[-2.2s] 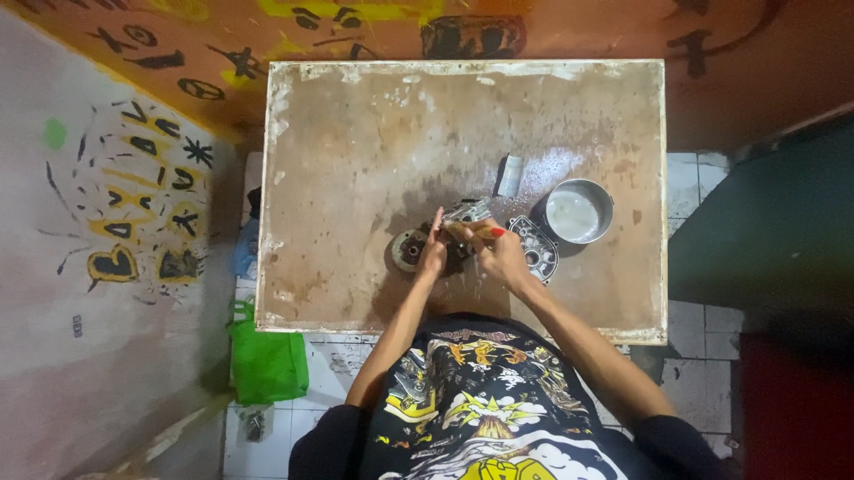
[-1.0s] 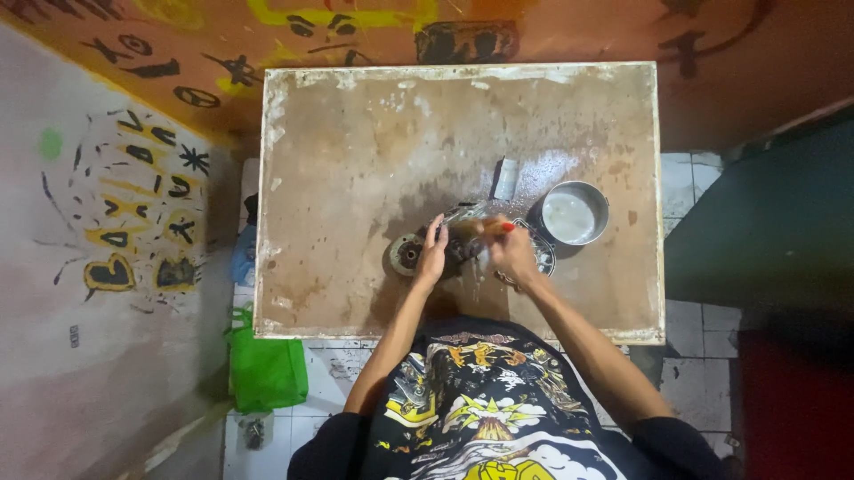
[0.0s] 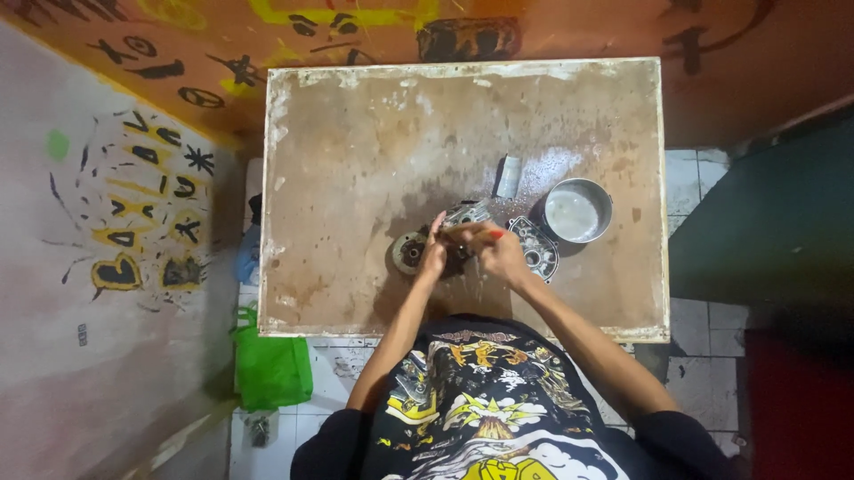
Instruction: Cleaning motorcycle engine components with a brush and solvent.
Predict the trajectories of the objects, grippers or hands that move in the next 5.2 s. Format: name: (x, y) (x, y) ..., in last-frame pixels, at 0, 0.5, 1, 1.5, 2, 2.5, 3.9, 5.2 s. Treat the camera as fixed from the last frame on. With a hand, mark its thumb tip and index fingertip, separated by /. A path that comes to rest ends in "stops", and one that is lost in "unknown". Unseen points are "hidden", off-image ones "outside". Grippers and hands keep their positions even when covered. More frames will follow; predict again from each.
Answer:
wooden paintbrush with red tip: (471, 235) (475, 239) (459, 241) (471, 238) (484, 233) (481, 230) (502, 214) (496, 224)
left hand: (449, 232)/(446, 211) (447, 228)/(445, 211) (446, 241)/(435, 218) (449, 230)/(443, 215) (454, 224)/(446, 216) (454, 223)/(427, 219) stops
right hand: (475, 237)/(468, 225) (479, 244)/(469, 230) (468, 242)/(459, 226) (485, 247)/(477, 234) (492, 235)/(487, 228) (491, 236)/(487, 229) (507, 220)/(500, 214) (496, 230)/(491, 229)

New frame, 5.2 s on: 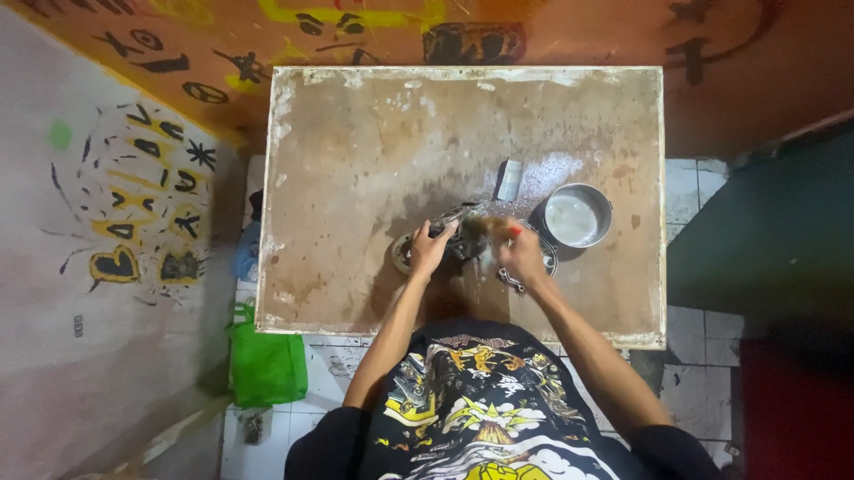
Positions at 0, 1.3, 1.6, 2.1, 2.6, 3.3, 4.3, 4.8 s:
right hand: (495, 233)/(489, 232) (497, 220)/(493, 211) (498, 224)/(494, 222) (488, 225)/(481, 217) (489, 234)/(480, 220) (496, 223)/(493, 219) (491, 230)/(489, 226) (486, 232)/(480, 221)

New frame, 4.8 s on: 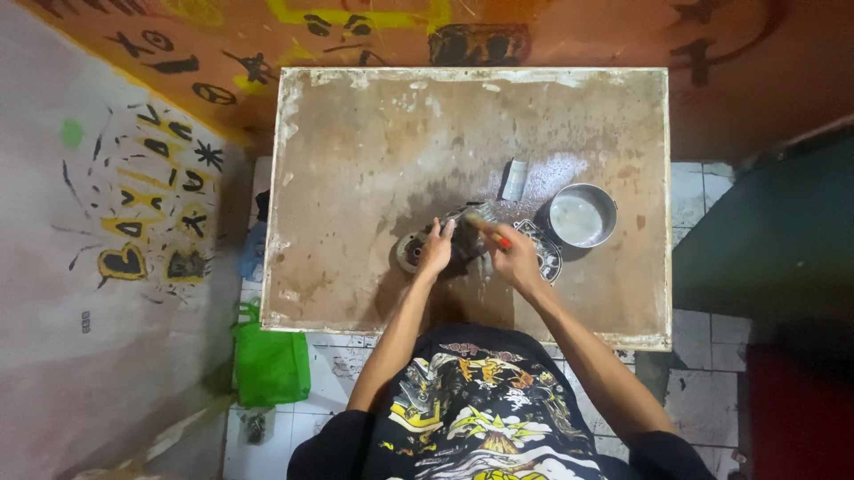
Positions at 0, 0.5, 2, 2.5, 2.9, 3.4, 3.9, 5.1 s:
wooden paintbrush with red tip: (487, 231) (467, 238) (604, 227) (592, 228) (606, 227) (579, 230) (522, 212) (488, 231)
right hand: (491, 230)/(486, 218) (482, 240)/(474, 232) (602, 216)/(605, 218) (591, 223)/(598, 220) (606, 224)/(605, 223) (591, 224)/(585, 223) (514, 218)/(515, 210) (499, 238)/(494, 226)

